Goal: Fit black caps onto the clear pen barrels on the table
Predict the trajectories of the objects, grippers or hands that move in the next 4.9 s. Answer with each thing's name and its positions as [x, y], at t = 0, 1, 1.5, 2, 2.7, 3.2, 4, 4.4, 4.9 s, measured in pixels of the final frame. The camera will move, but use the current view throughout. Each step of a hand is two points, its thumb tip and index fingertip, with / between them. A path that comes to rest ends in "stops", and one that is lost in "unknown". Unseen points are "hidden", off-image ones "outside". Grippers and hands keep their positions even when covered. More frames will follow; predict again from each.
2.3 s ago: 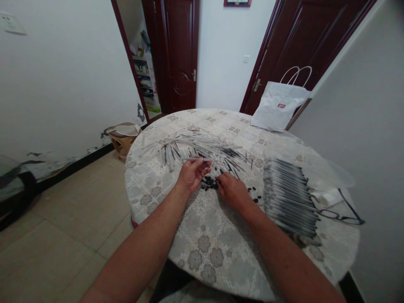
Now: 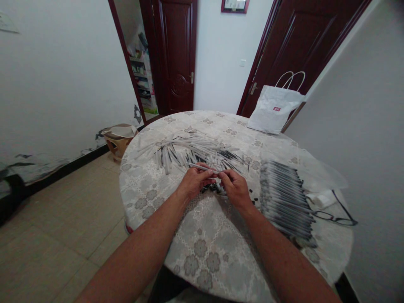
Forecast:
clear pen barrel: [205, 169] [208, 171] [208, 171] [206, 171] [213, 173] [224, 174] [224, 175] [218, 176] [204, 179]
left hand: [215, 172]/[209, 169] [216, 174]/[211, 172] [217, 174]/[212, 173] [216, 174]/[212, 173] [216, 172]/[214, 173] [188, 180]/[188, 178] [183, 187]/[184, 185] [185, 176]/[185, 178] [179, 169]/[178, 167]
right hand: [220, 173]/[219, 176] [221, 176]/[220, 181] [222, 175]/[221, 185] [222, 176]/[222, 186] [220, 177]/[219, 179] [225, 176]/[222, 176] [222, 177]/[220, 177] [220, 179]/[218, 178] [216, 183]/[213, 183]

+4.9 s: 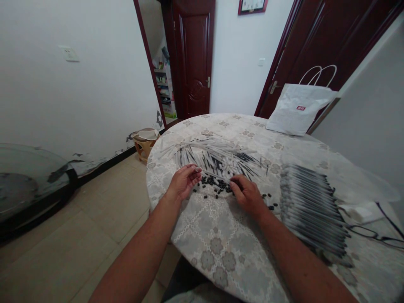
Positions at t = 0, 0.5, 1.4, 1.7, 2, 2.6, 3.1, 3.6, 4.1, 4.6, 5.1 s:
clear pen barrel: [220, 178] [217, 180] [214, 180] [225, 185] [311, 169] hidden hidden hidden hidden hidden hidden
thin black pen refill: hidden hidden hidden hidden hidden hidden hidden hidden hidden [254, 176] [241, 173]
left hand: [196, 168]/[196, 167] [202, 171]/[202, 169] [205, 172]/[204, 169] [208, 176]/[207, 175] [197, 186]/[198, 181] [204, 194]/[207, 188] [216, 190]/[219, 186] [203, 180]/[204, 179] [189, 173]/[186, 171] [199, 173]/[202, 173] [203, 176]/[205, 176]
right hand: [232, 184]/[229, 183] [230, 185]/[227, 183] [224, 188]/[225, 190] [239, 190]/[238, 190] [313, 172]/[312, 173] [270, 176]/[268, 174] [254, 176]/[254, 176] [252, 182]/[252, 182] [254, 186]/[257, 188] [251, 176]/[252, 177] [242, 177]/[239, 174]

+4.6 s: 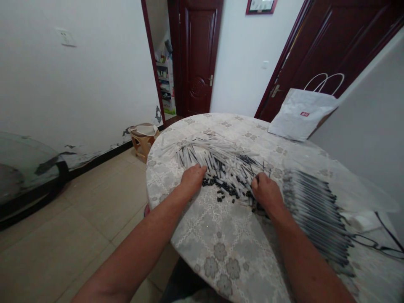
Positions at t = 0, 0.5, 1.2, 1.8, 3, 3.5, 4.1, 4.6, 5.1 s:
clear pen barrel: hidden [207, 168] [215, 169] [225, 176] [206, 173] [208, 175] [208, 173] [217, 175] [217, 175]
thin black pen refill: [258, 179] [246, 176] [240, 174] [232, 176] hidden hidden hidden hidden hidden
left hand: [201, 174]/[205, 174] [206, 176]/[208, 177] [211, 174]/[216, 171] [220, 177]/[223, 175] [205, 168]/[206, 170] [211, 170]/[208, 173] [213, 171]/[210, 173] [219, 174]/[215, 174] [220, 175]/[216, 175]
right hand: [255, 180]/[256, 181] [247, 180]/[244, 177] [254, 177]/[250, 176] [237, 179]/[234, 174] [230, 190]/[227, 189] [233, 192]/[231, 192] [230, 190]/[229, 189] [230, 182]/[229, 180] [230, 182]/[229, 180]

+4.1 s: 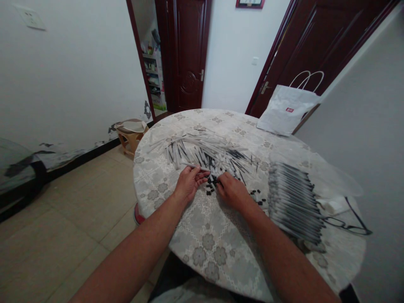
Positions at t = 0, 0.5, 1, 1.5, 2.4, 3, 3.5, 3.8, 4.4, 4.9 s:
clear pen barrel: [196, 168] [205, 170] [206, 170] [209, 172] [208, 171] [206, 172] [208, 173] [213, 173] [234, 169] [211, 171]
left hand: [202, 166]/[199, 168] [207, 169]/[203, 169] [208, 170]/[205, 170] [210, 172]/[208, 172] [211, 172]/[208, 172] [211, 172]/[208, 172] [211, 172]/[208, 172] [211, 172]/[210, 173] [211, 182]/[219, 180] [195, 162]/[193, 160]
right hand: [219, 184]/[218, 183] [218, 176]/[217, 174] [218, 176]/[217, 174] [224, 172]/[220, 181] [222, 175]/[219, 180] [221, 177]/[219, 181] [221, 177]/[219, 181] [220, 178]/[216, 176] [235, 170]/[231, 167] [225, 177]/[222, 176]

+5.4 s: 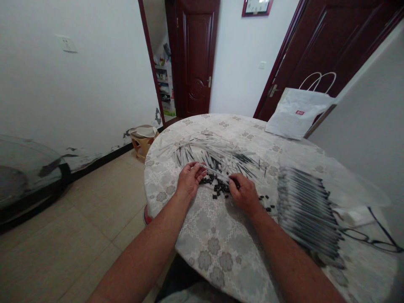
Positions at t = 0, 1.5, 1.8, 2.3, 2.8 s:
clear pen barrel: [216, 174] [213, 175] [219, 178] [289, 164] [306, 171]
left hand: [200, 164]/[197, 164] [208, 168]/[206, 167] [214, 171]/[212, 170] [218, 173]/[215, 174] [219, 173]/[215, 176]
right hand: [231, 181]/[228, 180] [223, 182]/[222, 184] [224, 184]/[224, 182] [290, 168]/[286, 166] [306, 170]/[309, 166]

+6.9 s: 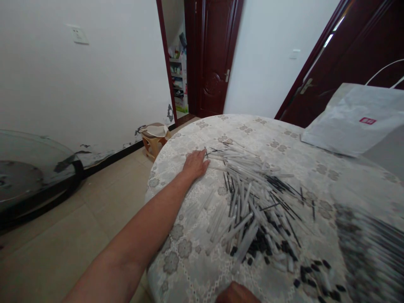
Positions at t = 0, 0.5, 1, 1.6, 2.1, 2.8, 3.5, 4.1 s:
bunch of loose clear pen barrels: [232, 178] [237, 182] [238, 189] [242, 191] [251, 196] [253, 195] [253, 202] [255, 199]
left hand: [209, 161]/[206, 151] [216, 163]/[214, 157] [223, 173]/[223, 164] [230, 195]/[230, 182] [236, 215]/[239, 199] [244, 214]/[240, 196] [240, 212]/[240, 198] [238, 197]/[240, 191]

